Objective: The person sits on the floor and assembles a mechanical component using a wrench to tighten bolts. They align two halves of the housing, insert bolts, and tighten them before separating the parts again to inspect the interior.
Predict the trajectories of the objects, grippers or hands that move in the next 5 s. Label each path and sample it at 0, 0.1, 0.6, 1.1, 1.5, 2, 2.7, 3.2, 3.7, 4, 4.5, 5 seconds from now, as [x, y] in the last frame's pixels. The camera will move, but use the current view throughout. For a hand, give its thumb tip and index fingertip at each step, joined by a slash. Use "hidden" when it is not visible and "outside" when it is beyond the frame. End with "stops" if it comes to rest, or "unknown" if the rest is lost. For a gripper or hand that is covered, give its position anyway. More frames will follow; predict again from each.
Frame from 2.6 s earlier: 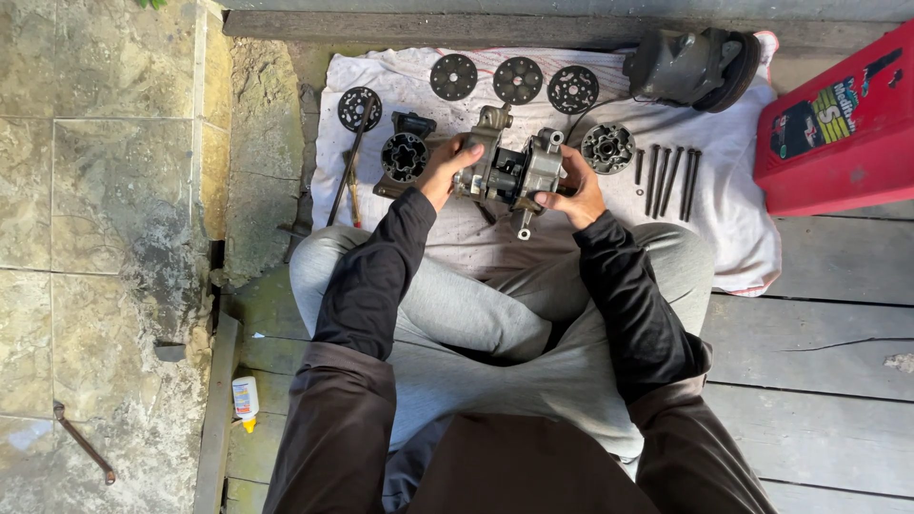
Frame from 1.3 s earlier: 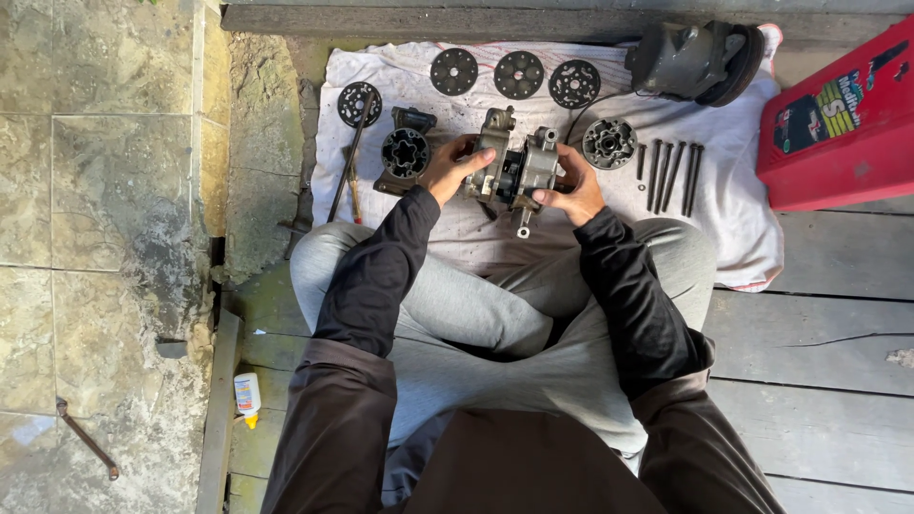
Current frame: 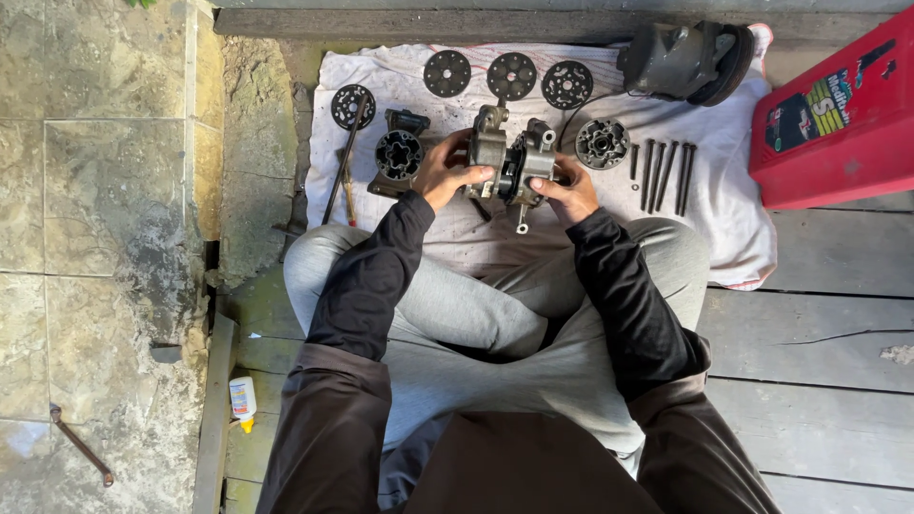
grey metal compressor housing: [510, 166] [509, 165] [512, 164] [512, 162] [514, 164] [515, 164] [508, 164] [509, 163] [507, 163] [507, 164] [519, 166] [538, 165]
left hand: [489, 171]/[475, 131] [490, 174]/[476, 130] [493, 185]/[476, 126] [506, 192]/[482, 124] [512, 192]/[487, 123] [516, 194]/[491, 132] [512, 189]/[486, 136] [513, 182]/[488, 143] [510, 184]/[487, 136] [514, 189]/[486, 136] [523, 211]/[494, 126] [511, 164]/[511, 174]
right hand: [535, 182]/[545, 151] [534, 185]/[547, 149] [532, 193]/[548, 151] [538, 195]/[547, 160] [535, 200]/[549, 166] [527, 192]/[542, 166] [522, 189]/[533, 176] [522, 184]/[533, 177] [519, 197]/[529, 175] [520, 198]/[527, 170] [546, 169]/[546, 147] [582, 168]/[549, 149]

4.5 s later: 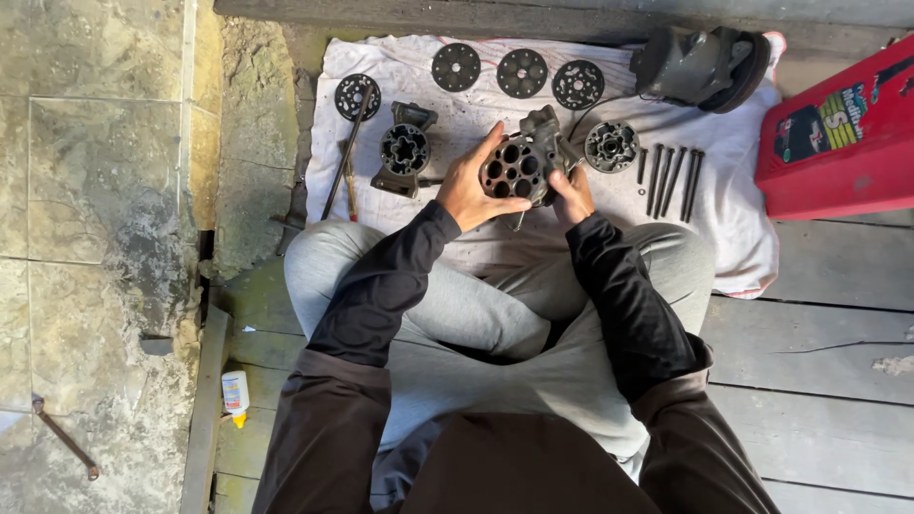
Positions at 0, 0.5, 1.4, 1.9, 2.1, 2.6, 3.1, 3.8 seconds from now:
grey metal compressor housing: [526, 164] [544, 163] [536, 165] [526, 161] [517, 148] [539, 168] [527, 154] [519, 143]
left hand: [529, 210]/[503, 122] [518, 162]/[516, 172] [519, 171]/[513, 165] [504, 159]/[503, 158] [484, 152]/[489, 156] [514, 175]/[511, 160] [492, 158]/[503, 152] [474, 138]/[498, 141]
right hand: [551, 167]/[551, 146] [588, 168]/[555, 148] [575, 161]/[556, 149] [578, 149]/[543, 141] [573, 152]/[554, 146] [548, 166]/[544, 162] [540, 164]/[535, 163] [569, 144]/[543, 142]

